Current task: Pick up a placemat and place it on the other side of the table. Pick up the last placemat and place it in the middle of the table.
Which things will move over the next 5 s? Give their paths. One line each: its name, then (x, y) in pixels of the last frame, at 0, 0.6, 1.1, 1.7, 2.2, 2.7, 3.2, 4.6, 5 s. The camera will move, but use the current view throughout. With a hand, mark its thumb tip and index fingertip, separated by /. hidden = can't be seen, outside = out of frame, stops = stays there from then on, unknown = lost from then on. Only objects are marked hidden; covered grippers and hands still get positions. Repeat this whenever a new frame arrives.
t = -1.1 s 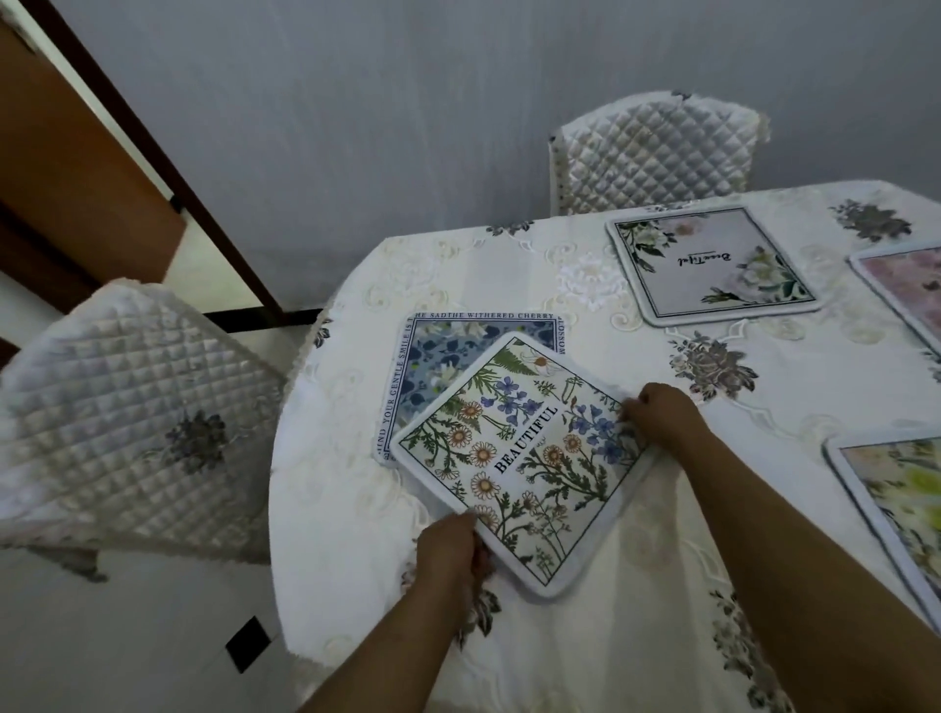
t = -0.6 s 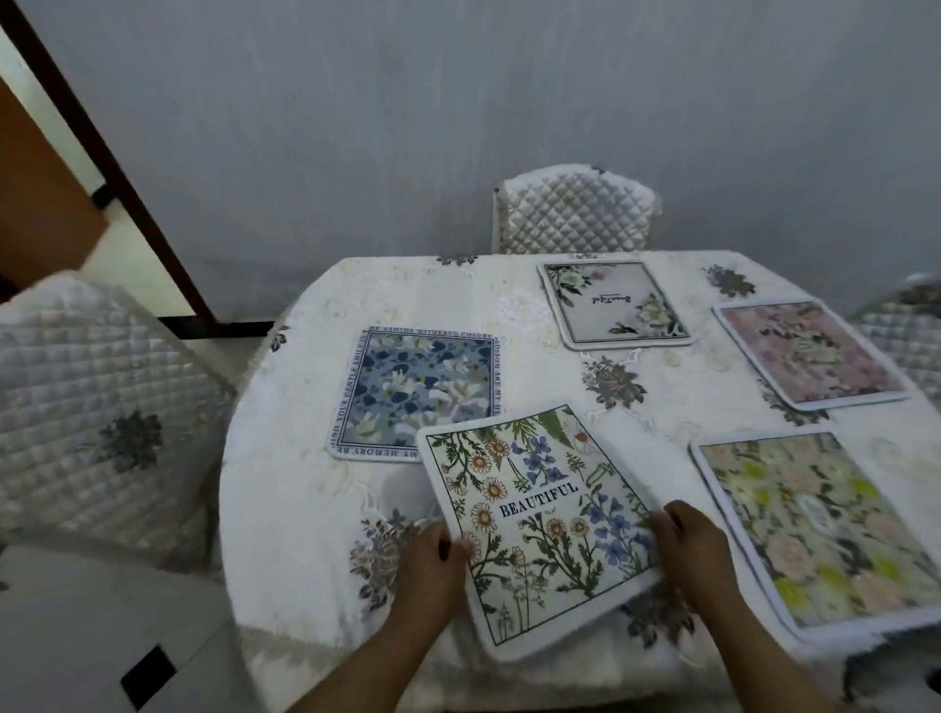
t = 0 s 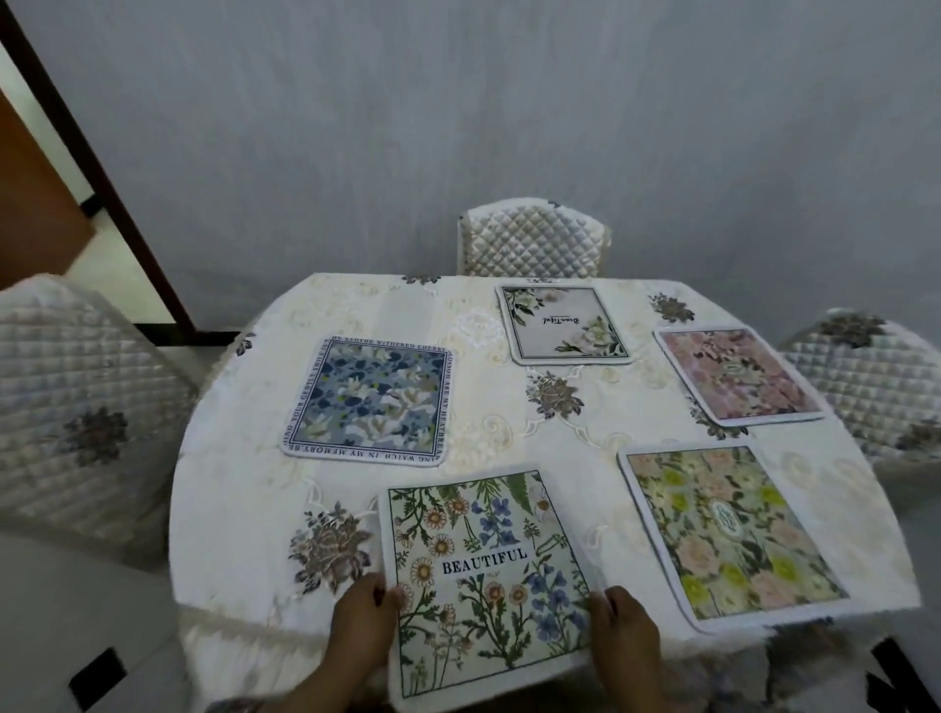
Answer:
white wildflower placemat with BEAUTIFUL text: (487, 576) (472, 548) (472, 530) stops
left hand: (398, 590)/(400, 600) (388, 550)/(393, 560) (390, 529)/(387, 536) (394, 584)/(382, 585) (392, 604)/(387, 590) (205, 630)/(194, 589) outside outside outside
right hand: (595, 594)/(601, 623) (569, 582)/(577, 605) (568, 569)/(576, 592) (563, 607)/(570, 593) (566, 587)/(565, 573) (409, 561)/(418, 534) outside outside outside

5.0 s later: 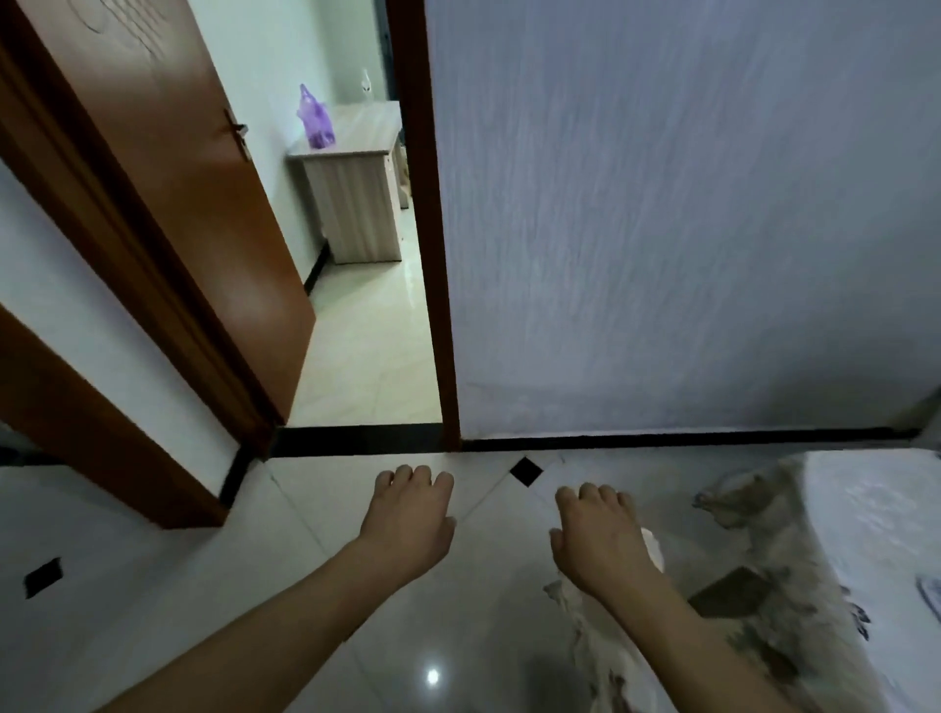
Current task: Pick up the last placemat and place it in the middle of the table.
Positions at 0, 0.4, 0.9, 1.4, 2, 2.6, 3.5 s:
blue floral placemat with lettered border: (934, 595) (934, 595) (934, 595) (934, 595) outside outside outside
left hand: (450, 518)/(439, 497) (565, 426)/(564, 406) (774, 481)/(784, 469) outside outside outside outside
right hand: (553, 525)/(563, 507) (669, 483)/(686, 466) outside outside outside outside outside

